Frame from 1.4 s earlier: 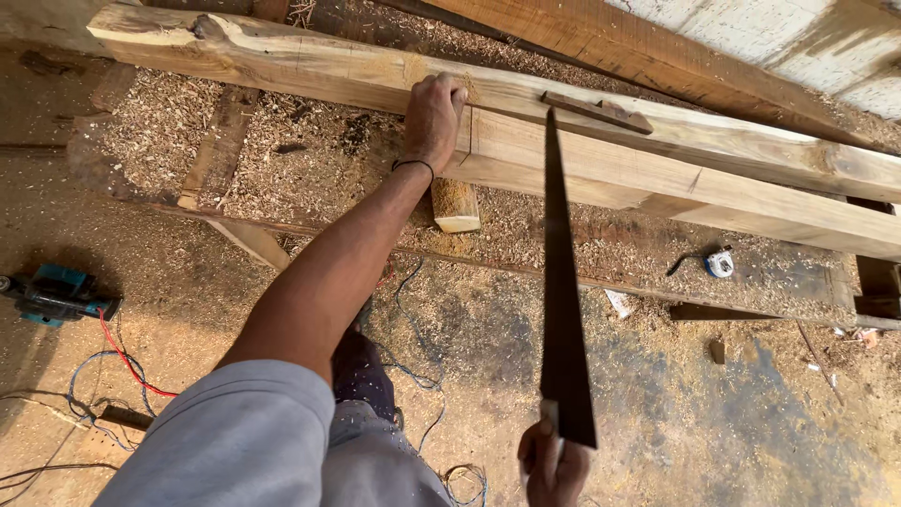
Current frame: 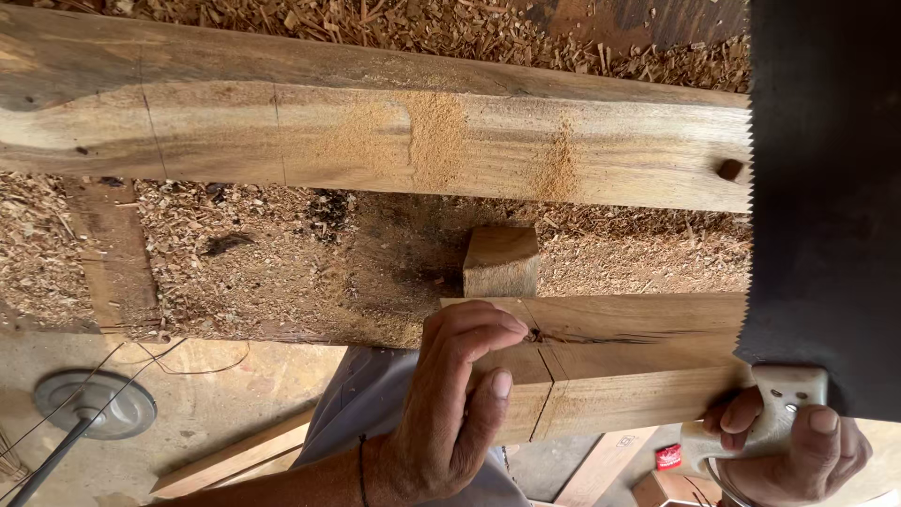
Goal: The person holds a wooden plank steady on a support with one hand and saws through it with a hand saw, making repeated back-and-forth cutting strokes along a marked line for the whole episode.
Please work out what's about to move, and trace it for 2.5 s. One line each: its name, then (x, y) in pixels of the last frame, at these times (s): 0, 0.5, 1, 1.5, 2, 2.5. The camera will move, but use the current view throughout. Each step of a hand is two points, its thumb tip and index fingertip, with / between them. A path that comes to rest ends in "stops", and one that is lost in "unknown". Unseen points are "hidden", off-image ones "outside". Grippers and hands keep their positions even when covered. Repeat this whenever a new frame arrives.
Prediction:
hand saw with dark blade and white handle: (828, 211) (835, 210) (866, 214) (820, 451) (562, 381) (557, 333)
left hand: (507, 374)/(518, 333) (522, 381)/(532, 337) (530, 348)/(540, 317) (596, 128)/(600, 102) (579, 10)/outside (599, 35)/outside
right hand: (806, 423)/(800, 396) (843, 406)/(765, 406) (833, 366)/(763, 384) (674, 454)/(661, 435) (513, 447)/(500, 432) (512, 405)/(497, 380)

